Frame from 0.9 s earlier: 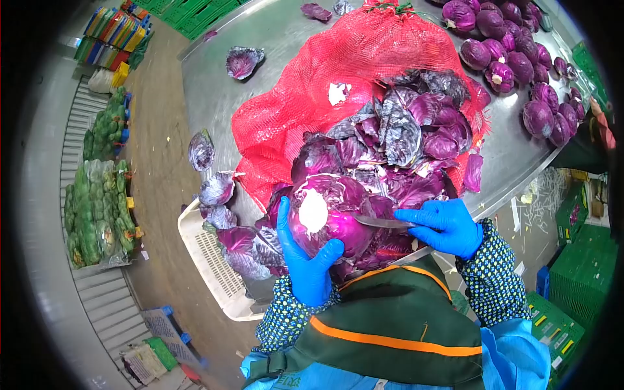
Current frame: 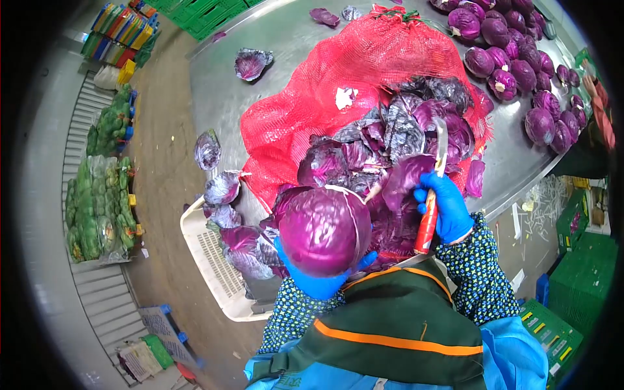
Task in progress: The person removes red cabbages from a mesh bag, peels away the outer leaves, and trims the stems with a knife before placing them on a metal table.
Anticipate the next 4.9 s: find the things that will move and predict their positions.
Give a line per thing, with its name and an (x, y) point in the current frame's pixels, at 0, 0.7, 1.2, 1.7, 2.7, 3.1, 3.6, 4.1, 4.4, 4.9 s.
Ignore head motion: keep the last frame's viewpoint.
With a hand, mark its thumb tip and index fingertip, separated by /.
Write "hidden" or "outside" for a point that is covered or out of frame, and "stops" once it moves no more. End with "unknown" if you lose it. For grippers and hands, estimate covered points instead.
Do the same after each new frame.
red cabbage head: (325, 231) (347, 236) (355, 240) (297, 216) (325, 188) (435, 167) (387, 213) (384, 210) (379, 218) (347, 216)
knife with red handle: (435, 190) (388, 212) (419, 208) (444, 176) (432, 162) (472, 171) (446, 194) (402, 205) (417, 194) (420, 205)
purple cabbage leaf: (406, 181) (389, 180) hidden hidden hidden hidden hidden hidden hidden hidden
purple cabbage leaf: hidden hidden (381, 211) (407, 179) hidden hidden hidden hidden hidden hidden
left hand: (284, 232)/(321, 211) (367, 275)/(315, 213) (370, 280)/(333, 224) (259, 246)/(292, 208) (301, 198)/(360, 182) (392, 204)/(381, 184) (398, 242)/(361, 189) (399, 233)/(357, 188) (397, 243)/(360, 200) (378, 252)/(296, 199)
right hand: (422, 178)/(417, 176) (403, 237)/(391, 196) (398, 211)/(394, 190) (424, 173)/(427, 152) (405, 187)/(393, 142) (475, 144)/(439, 145) (436, 202)/(428, 190) (420, 227)/(408, 204) (411, 200)/(420, 162) (429, 222)/(423, 196)

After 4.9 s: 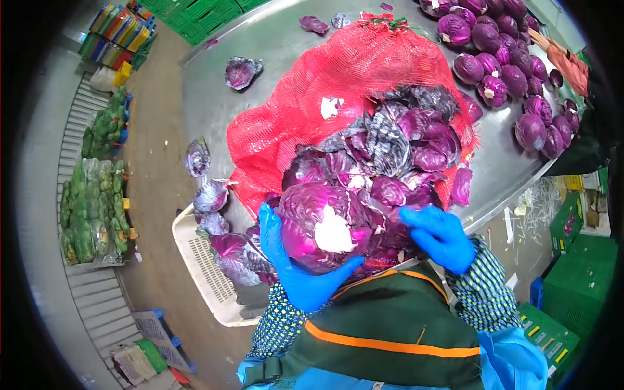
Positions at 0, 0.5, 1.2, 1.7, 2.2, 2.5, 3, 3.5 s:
red cabbage head: (323, 227) (336, 227) (322, 231) (348, 237) (330, 237) (327, 238) (337, 240) (347, 241)
knife with red handle: (398, 216) (386, 210) (392, 242) (388, 227) (416, 171) (393, 210) (379, 204) (398, 187)
left hand: (355, 262)/(273, 211) (366, 265)/(280, 208) (351, 267)/(280, 208) (370, 273)/(311, 215) (338, 281)/(287, 215) (350, 290)/(276, 216) (364, 291)/(291, 215) (359, 290)/(299, 212)
right hand: (407, 233)/(400, 207) (384, 225)/(378, 197) (407, 244)/(395, 219) (382, 236)/(380, 191) (403, 195)/(398, 182) (378, 225)/(374, 191) (382, 231)/(376, 191) (394, 221)/(384, 192)

